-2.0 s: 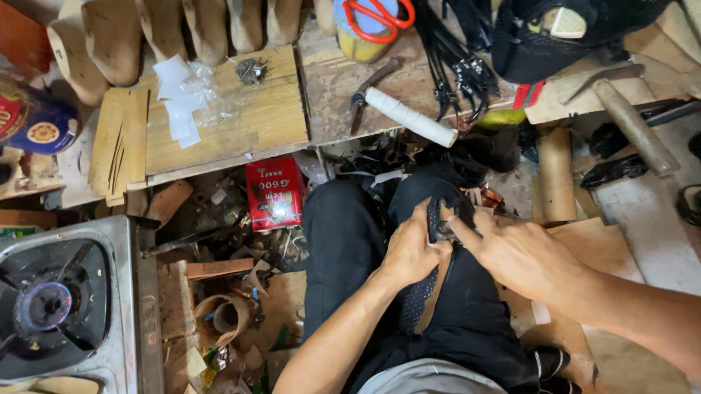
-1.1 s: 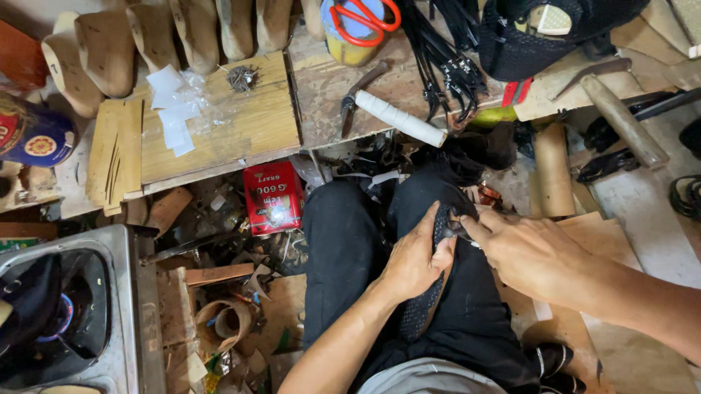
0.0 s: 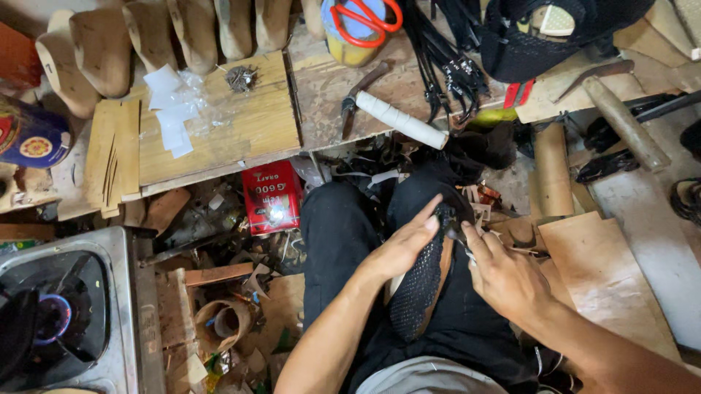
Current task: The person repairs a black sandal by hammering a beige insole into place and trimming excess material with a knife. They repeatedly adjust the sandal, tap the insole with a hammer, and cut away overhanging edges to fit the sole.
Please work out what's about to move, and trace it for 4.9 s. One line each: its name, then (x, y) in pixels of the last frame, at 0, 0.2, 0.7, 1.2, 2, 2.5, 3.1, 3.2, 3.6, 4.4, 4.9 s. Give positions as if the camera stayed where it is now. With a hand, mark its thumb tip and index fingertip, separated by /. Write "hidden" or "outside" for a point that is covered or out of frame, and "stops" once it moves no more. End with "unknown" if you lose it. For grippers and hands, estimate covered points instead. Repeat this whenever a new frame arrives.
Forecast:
black sandal with beige insole on a last: (423, 278) (426, 278) (424, 278) (430, 282) (423, 283) (429, 284) (421, 288) (424, 290) (431, 292) (414, 282) (410, 268)
pincers with white-wrapped handles: (464, 247) (476, 249) (464, 249) (475, 247) (457, 255) (470, 260) (465, 276) (469, 283) (480, 276) (447, 257) (454, 337)
left hand: (444, 227)/(442, 195) (446, 227)/(438, 196) (443, 223)/(445, 197) (451, 234)/(443, 201) (439, 219)/(442, 202) (442, 230)/(439, 207) (426, 229)/(427, 210) (426, 235)/(427, 213) (434, 261)/(433, 223) (413, 219)/(418, 210) (402, 215)/(400, 200)
right hand: (471, 262)/(467, 221) (472, 263)/(467, 227) (469, 263)/(468, 221) (480, 263)/(477, 222) (457, 271)/(463, 230) (466, 275)/(463, 237) (456, 285)/(455, 276) (458, 284)/(453, 284) (475, 289)/(473, 289) (447, 273)/(452, 269) (419, 205)/(423, 180)

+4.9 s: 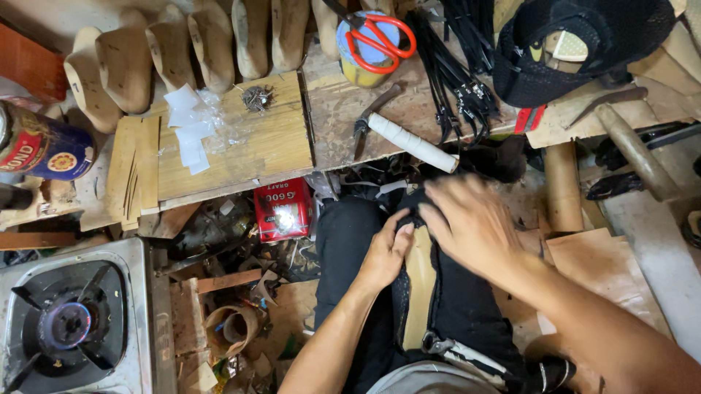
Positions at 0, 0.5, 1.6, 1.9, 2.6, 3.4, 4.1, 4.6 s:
black sandal with beige insole on a last: (417, 280) (416, 287) (419, 285) (419, 286) (418, 284) (416, 278) (398, 278) (415, 284)
pincers with white-wrapped handles: (462, 351) (462, 351) (462, 351) (462, 351) (462, 351) (462, 351) (448, 345) (553, 314)
hammer with white-wrapped handle: (403, 138) (483, 213) (609, 342) (484, 262) (452, 256) (381, 129) (382, 122) (382, 122)
left hand: (410, 228)/(408, 212) (414, 235)/(415, 220) (379, 205)/(422, 211) (378, 207)/(421, 210) (374, 205)/(424, 206) (412, 205)/(422, 206) (394, 214)/(384, 213) (412, 281)/(410, 228)
right hand: (429, 220)/(433, 196) (452, 223)/(454, 203) (465, 278)/(470, 262) (460, 277)/(466, 251) (453, 279)/(459, 258) (393, 149)/(381, 116) (453, 353)/(442, 333) (525, 319)/(499, 278)

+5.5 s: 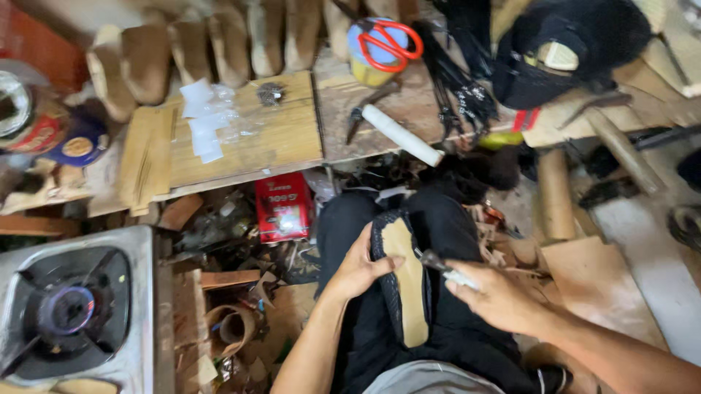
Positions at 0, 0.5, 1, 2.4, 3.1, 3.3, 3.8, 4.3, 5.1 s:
black sandal with beige insole on a last: (403, 279) (405, 279) (401, 281) (403, 231) (379, 235) (395, 236) (391, 236) (408, 236) (403, 236)
pincers with white-wrapped handles: (456, 276) (323, 86) (347, 135) (455, 235) (419, 256) (436, 259) (446, 257) (463, 256) (445, 233)
left hand: (402, 261)/(395, 220) (398, 259)/(391, 224) (394, 251)/(388, 225) (416, 247)/(388, 202) (380, 226)/(379, 213) (398, 238)/(385, 211) (399, 242)/(386, 209) (419, 251)/(400, 217) (415, 251)/(396, 215)
right hand: (447, 283)/(437, 258) (328, 91)/(318, 62) (351, 146)/(345, 134) (465, 254)/(440, 210) (422, 266)/(409, 232) (439, 266)/(419, 241) (445, 261)/(420, 227) (466, 265)/(439, 230) (427, 240)/(423, 216)

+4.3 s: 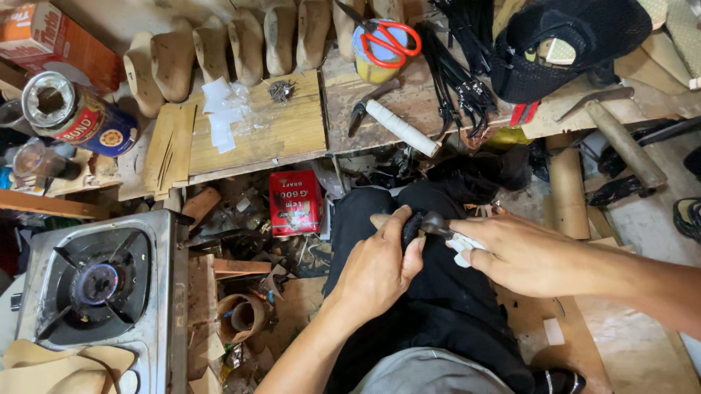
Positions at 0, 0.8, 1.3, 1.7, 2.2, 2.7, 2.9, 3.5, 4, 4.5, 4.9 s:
black sandal with beige insole on a last: (410, 228) (405, 227) (408, 230) (392, 229) (401, 226) (399, 229) (395, 233) (400, 227) (401, 235) (395, 236) (401, 239)
pincers with white-wrapped handles: (460, 244) (442, 218) (443, 205) (456, 238) (446, 243) (422, 251) (435, 256) (420, 250) (443, 261) (412, 264) (433, 278)
left hand: (419, 242)/(402, 209) (416, 241)/(399, 207) (421, 246)/(402, 209) (396, 238)/(383, 203) (411, 240)/(394, 202) (397, 232)/(394, 204) (392, 236)/(388, 207) (389, 238)/(388, 210) (405, 254)/(398, 219) (382, 246)/(378, 215) (394, 265)/(389, 234)
right hand: (467, 257)/(442, 223) (428, 232)/(425, 209) (424, 230)/(426, 213) (447, 253)/(437, 244) (466, 259)/(428, 220) (431, 263)/(421, 228) (430, 268)/(422, 250) (427, 257)/(410, 218) (457, 278)/(427, 243) (421, 276)/(409, 239) (441, 297)/(422, 257)

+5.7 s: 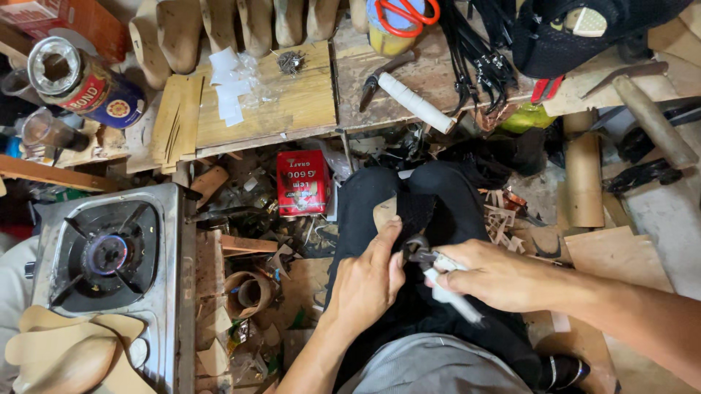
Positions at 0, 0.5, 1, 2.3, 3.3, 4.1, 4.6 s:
black sandal with beige insole on a last: (406, 224) (406, 225) (405, 226) (395, 225) (402, 262) (426, 259) (429, 265)
pincers with white-wrapped handles: (442, 279) (431, 262) (432, 282) (416, 261) (440, 319) stops
hammer with white-wrapped handle: (407, 98) (407, 98) (407, 98) (407, 98) (407, 98) (579, 207) (475, 234)
left hand: (399, 257)/(393, 222) (393, 247)/(390, 216) (392, 258)/(389, 226) (368, 240)/(367, 212) (380, 217)/(391, 208) (430, 185)/(430, 174) (429, 190)/(436, 178)
right hand: (438, 281)/(430, 279) (430, 274)/(430, 264) (433, 286)/(422, 288) (417, 269)/(415, 265) (439, 229)/(441, 215) (518, 209)/(526, 195) (475, 256)/(484, 236)

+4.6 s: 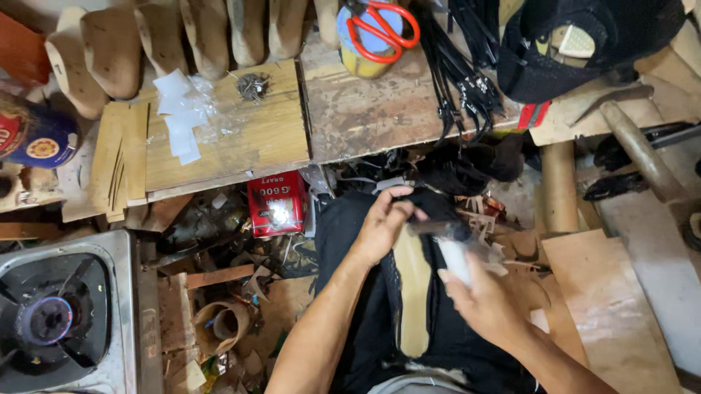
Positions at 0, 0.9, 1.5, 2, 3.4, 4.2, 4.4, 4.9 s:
black sandal with beige insole on a last: (410, 282) (411, 282) (408, 278) (410, 283) (412, 278) (391, 291) (393, 288) (368, 282)
hammer with white-wrapped handle: (456, 257) (547, 262) (506, 221) (485, 250) (454, 241) (462, 209) (418, 134) (392, 115)
left hand: (406, 204)/(413, 190) (385, 189)/(412, 184) (382, 187)/(411, 179) (386, 186)/(412, 181) (368, 184)/(409, 180) (356, 219)/(392, 224) (355, 215)/(393, 220) (316, 223)/(345, 208)
right hand: (456, 276)/(464, 253) (466, 250)/(468, 227) (481, 240)/(481, 219) (473, 254)/(478, 231) (447, 258)/(457, 232) (455, 228)/(453, 215) (417, 155)/(416, 115) (407, 189)/(408, 163)

